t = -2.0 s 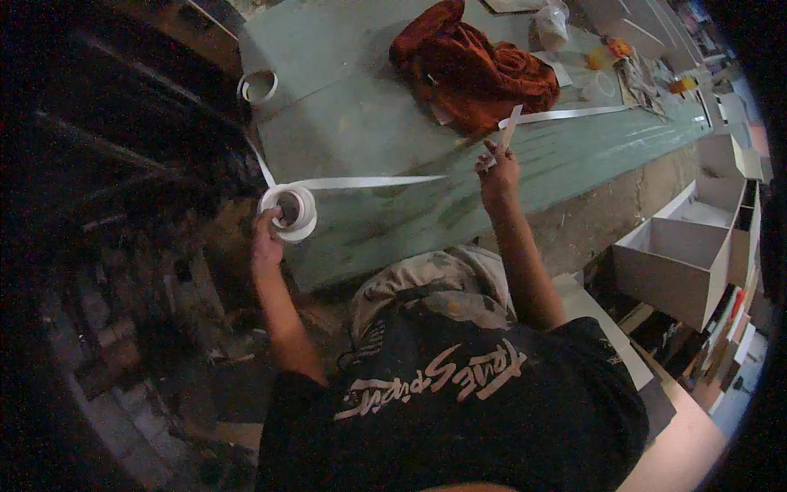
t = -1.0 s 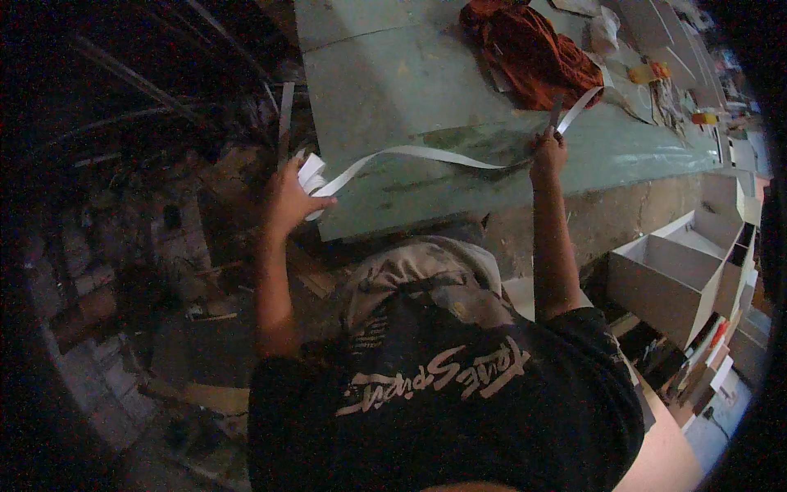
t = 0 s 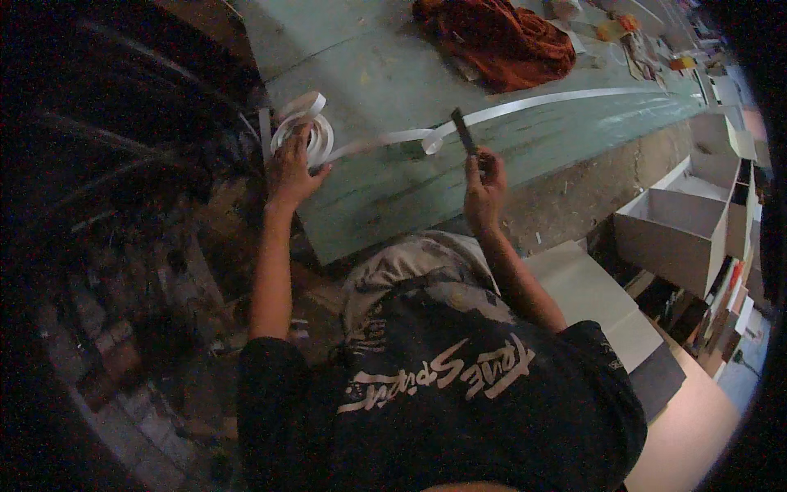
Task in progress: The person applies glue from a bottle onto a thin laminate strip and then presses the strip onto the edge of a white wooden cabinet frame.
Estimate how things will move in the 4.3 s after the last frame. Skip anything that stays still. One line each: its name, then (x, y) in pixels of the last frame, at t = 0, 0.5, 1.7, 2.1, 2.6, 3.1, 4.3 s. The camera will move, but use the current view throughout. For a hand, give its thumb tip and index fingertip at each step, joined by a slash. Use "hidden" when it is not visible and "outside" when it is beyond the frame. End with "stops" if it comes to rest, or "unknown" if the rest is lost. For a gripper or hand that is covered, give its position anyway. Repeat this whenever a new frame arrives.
roll of white edge banding: (303, 135) (283, 125) stops
long white edge banding strip: (516, 106) (516, 106) (499, 97) (484, 109) (481, 101) (476, 99) (484, 91)
thin metal cutter blade: (464, 133) (456, 134) (421, 154) (382, 167) (380, 167) (378, 159) (365, 128)
left hand: (323, 159)/(308, 124) (381, 140)/(382, 112) (364, 150)/(365, 129) (361, 164)/(348, 140) (364, 160)/(352, 134) (359, 154)/(360, 126) (353, 142)/(345, 118)
right hand: (475, 155)/(477, 151) (461, 161)/(460, 162) (434, 172)/(439, 172) (396, 185)/(392, 191) (388, 194)/(405, 192) (389, 180)/(393, 172) (368, 152)/(378, 144)

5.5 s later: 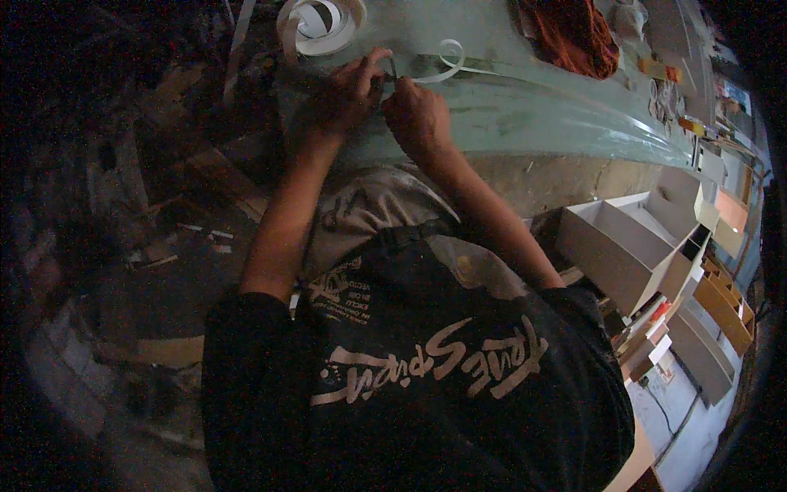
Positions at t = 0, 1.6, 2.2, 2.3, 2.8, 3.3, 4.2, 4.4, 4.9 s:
roll of white edge banding: (322, 21) (326, 20) hidden hidden outside outside stops
long white edge banding strip: (523, 79) (551, 100) (551, 100) (551, 100) (554, 104) (557, 108) (540, 121) stops
thin metal cutter blade: (393, 70) (475, 121) (509, 119) (512, 117) (511, 135) (512, 103) (515, 123) (499, 113) (495, 117)
left hand: (397, 87)/(385, 51) (323, 30)/(272, 12) unknown
right hand: (388, 100)/(400, 97) (477, 137)/(483, 143) (510, 136)/(511, 139) (512, 134)/(513, 137) (509, 155)/(512, 153) (510, 121)/(507, 118) (510, 121)/(517, 106) (496, 128)/(499, 113) (485, 134)/(490, 116)

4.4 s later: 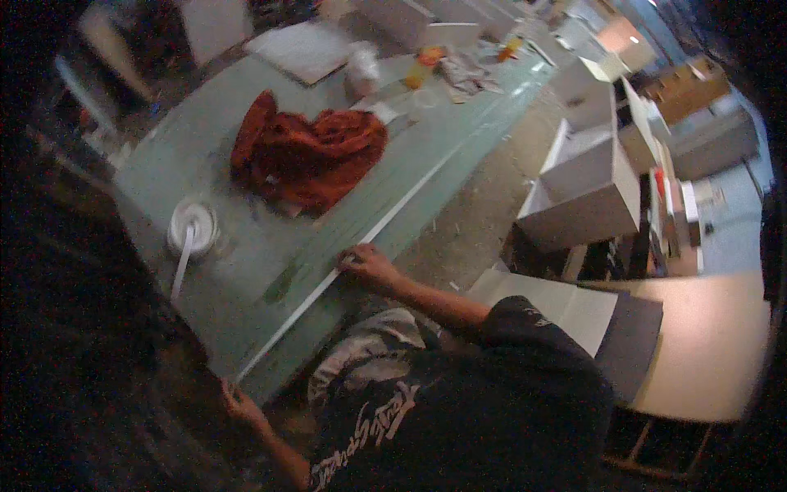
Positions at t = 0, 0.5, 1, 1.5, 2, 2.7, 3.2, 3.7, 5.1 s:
long white edge banding strip: (373, 234) (374, 237) (375, 232) (378, 229) (372, 232) (455, 138) stops
thin metal cutter blade: (344, 262) (342, 269) (354, 266) (365, 290) (366, 312) (486, 296) (507, 251) hidden hidden
left hand: (236, 385)/(226, 380) (232, 392)/(223, 384) (222, 389)/(208, 383) (221, 391)/(209, 387) (223, 381)/(214, 380) (487, 307)/(475, 288) (510, 248)/(508, 228) (515, 163)/(510, 150) (540, 95)/(535, 89)
right hand: (353, 273)/(343, 263) (348, 287)/(337, 274) (349, 269)/(353, 266) (357, 295)/(365, 290) (366, 315)/(372, 319) (493, 297)/(492, 308) (519, 249)/(506, 258) (517, 238)/(514, 245) (558, 143)/(557, 146)

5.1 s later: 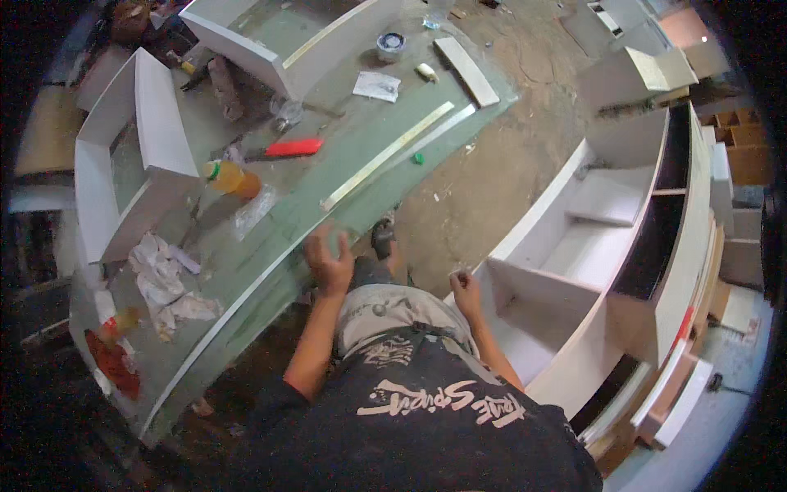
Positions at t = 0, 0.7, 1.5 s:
short cream laminate strip: (387, 155) (388, 155) (384, 129)
left hand: (345, 235)/(330, 223) (333, 219)/(323, 201) (318, 206)/(315, 194)
right hand: (451, 278)/(454, 277) (444, 124)/(436, 117) (445, 84)/(440, 81)

